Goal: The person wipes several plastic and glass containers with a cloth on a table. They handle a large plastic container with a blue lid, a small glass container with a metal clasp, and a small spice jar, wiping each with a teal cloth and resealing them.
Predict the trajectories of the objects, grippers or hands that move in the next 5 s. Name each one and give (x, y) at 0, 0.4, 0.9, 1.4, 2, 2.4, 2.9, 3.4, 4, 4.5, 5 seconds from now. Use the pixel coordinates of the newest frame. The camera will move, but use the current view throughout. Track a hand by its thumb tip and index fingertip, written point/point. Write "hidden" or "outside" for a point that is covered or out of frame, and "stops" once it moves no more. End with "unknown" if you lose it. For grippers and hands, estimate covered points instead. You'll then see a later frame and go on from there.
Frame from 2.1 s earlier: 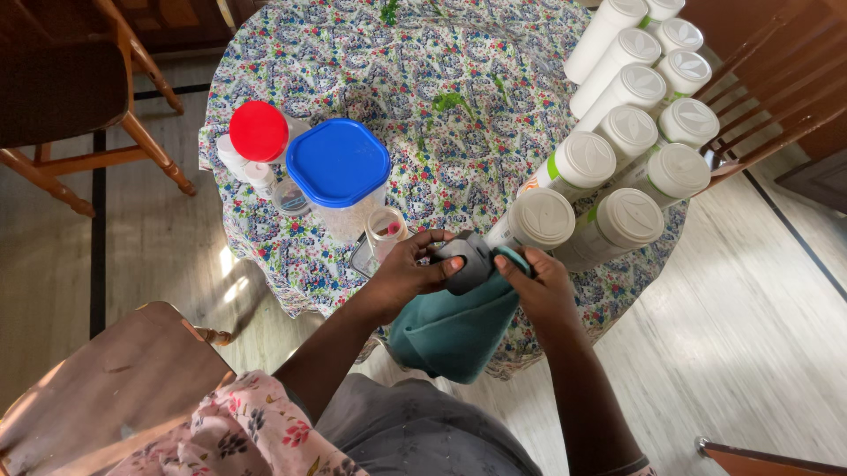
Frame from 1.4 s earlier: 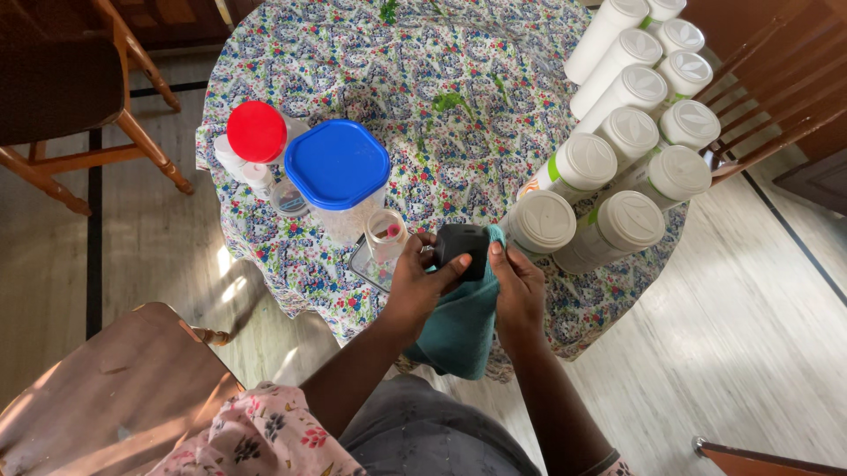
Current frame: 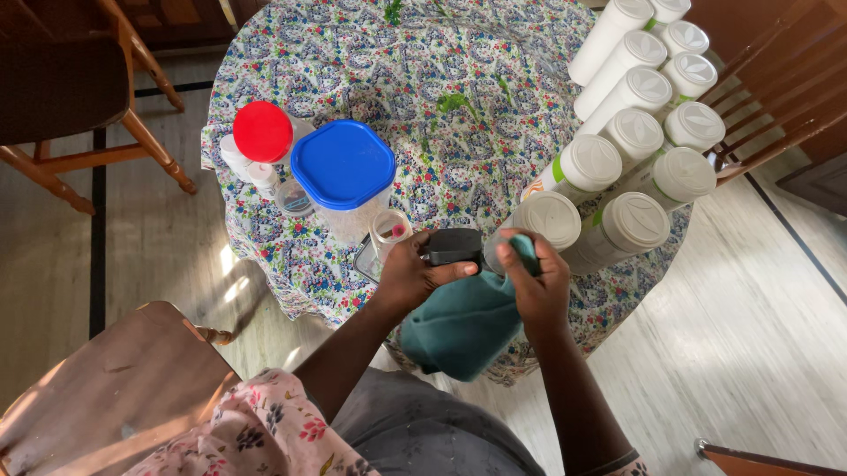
black flip-top lid: (454, 249) (463, 259) (458, 275) (458, 285) (456, 286) (458, 289) (431, 243) (415, 241) (393, 243) (384, 234) (390, 231)
teal cloth: (462, 321) (479, 343) (474, 341) (484, 344) (476, 347) (477, 347) (463, 329) (450, 332) (448, 308) (393, 324) (385, 328)
left hand: (471, 270)/(460, 242) (475, 284)/(471, 258) (462, 311)/(464, 245) (462, 310)/(466, 253) (466, 310)/(474, 251) (462, 306)/(471, 265) (434, 263)/(410, 205) (366, 223)/(427, 218) (346, 213)/(403, 215) (344, 209)/(391, 218) (358, 204)/(401, 205)
right hand: (504, 250)/(505, 235) (481, 255)/(474, 242) (470, 309)/(465, 246) (469, 321)/(471, 255) (465, 323)/(472, 261) (463, 321)/(479, 269) (465, 275)/(483, 258) (453, 278)/(454, 277) (482, 235)/(487, 216) (402, 284)/(379, 260) (406, 272)/(383, 244)

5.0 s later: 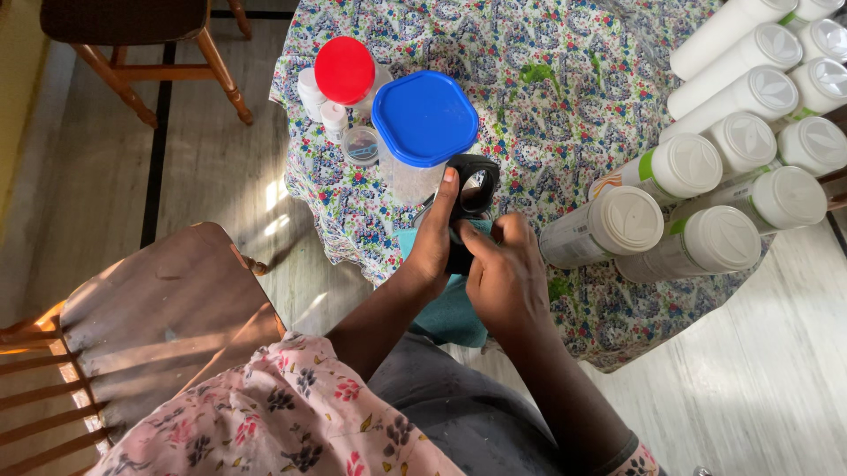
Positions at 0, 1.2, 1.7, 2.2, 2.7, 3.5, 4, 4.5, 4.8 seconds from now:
black flip-top lid: (470, 208) (458, 214) (461, 205) (460, 211) (453, 205) (461, 188) (448, 196) (456, 216) (471, 216)
teal cloth: (449, 307) (441, 308) (441, 311) (445, 309) (445, 306) (430, 302) (439, 303) (482, 298) (495, 293)
left hand: (446, 173)/(484, 182) (439, 179)/(473, 194) (435, 165)/(478, 186) (435, 170)/(476, 186) (419, 169)/(464, 178) (436, 157)/(473, 189) (415, 158)/(460, 172) (431, 171)/(471, 179) (447, 174)/(481, 187)
right hand: (481, 254)/(463, 221) (461, 260)/(442, 247) (464, 256)/(444, 244) (485, 243)/(475, 226) (479, 236)/(485, 222) (455, 265)/(455, 222) (471, 277)/(455, 260) (517, 260)/(513, 227) (525, 214)/(511, 173)

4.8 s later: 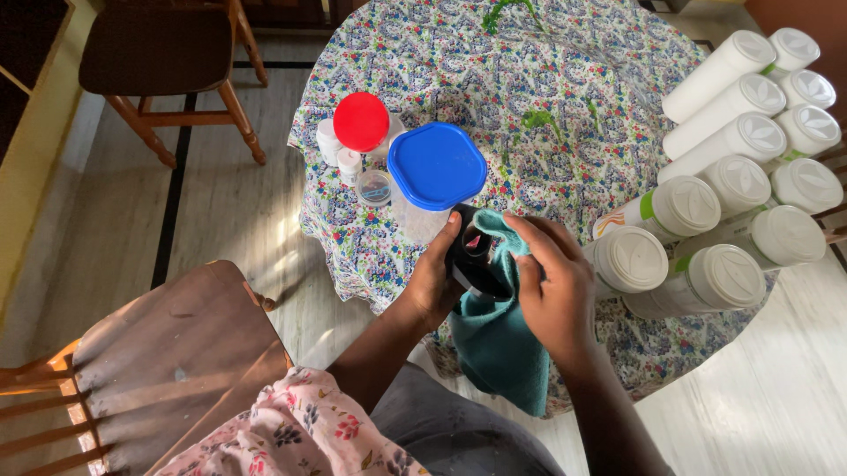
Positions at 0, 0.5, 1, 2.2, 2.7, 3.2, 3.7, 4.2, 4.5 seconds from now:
black flip-top lid: (475, 255) (463, 266) (464, 252) (472, 257) (477, 265) (421, 242) (444, 249) (481, 268) (484, 267)
teal cloth: (500, 331) (478, 338) (473, 344) (472, 359) (495, 336) (546, 283) (500, 300) stops
left hand: (452, 215)/(484, 227) (449, 224)/(481, 235) (438, 205)/(482, 216) (446, 220)/(480, 234) (449, 228)/(484, 234) (387, 207)/(423, 208) (406, 226)/(434, 227) (452, 244)/(483, 256) (476, 272)/(478, 246)
right hand: (526, 254)/(511, 217) (522, 264)/(500, 231) (519, 281)/(501, 243) (492, 281)/(464, 247) (534, 254)/(510, 217) (586, 222)/(571, 197) (503, 273)/(514, 227) (490, 269)/(501, 234) (491, 275)/(500, 245)

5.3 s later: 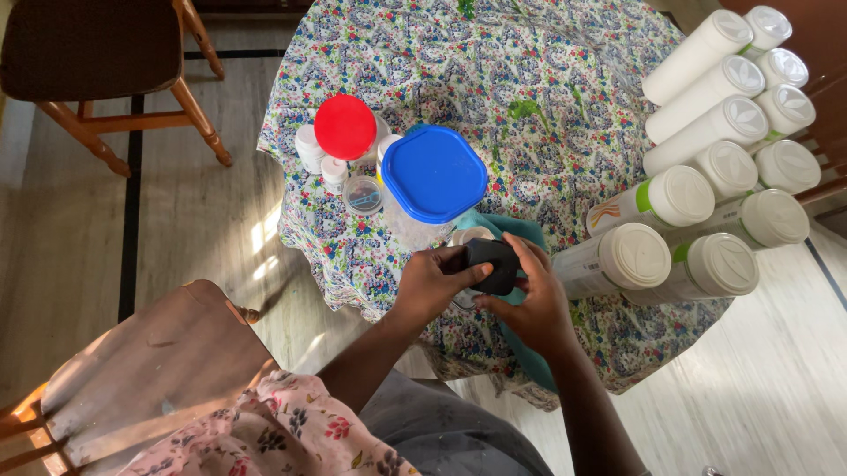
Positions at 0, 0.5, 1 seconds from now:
black flip-top lid: (491, 266) (491, 238) (480, 241)
left hand: (485, 273)/(478, 260) (455, 271)/(451, 253) (458, 280)/(450, 245)
right hand: (478, 300)/(507, 237) (477, 258)/(509, 217) (478, 269)/(487, 211)

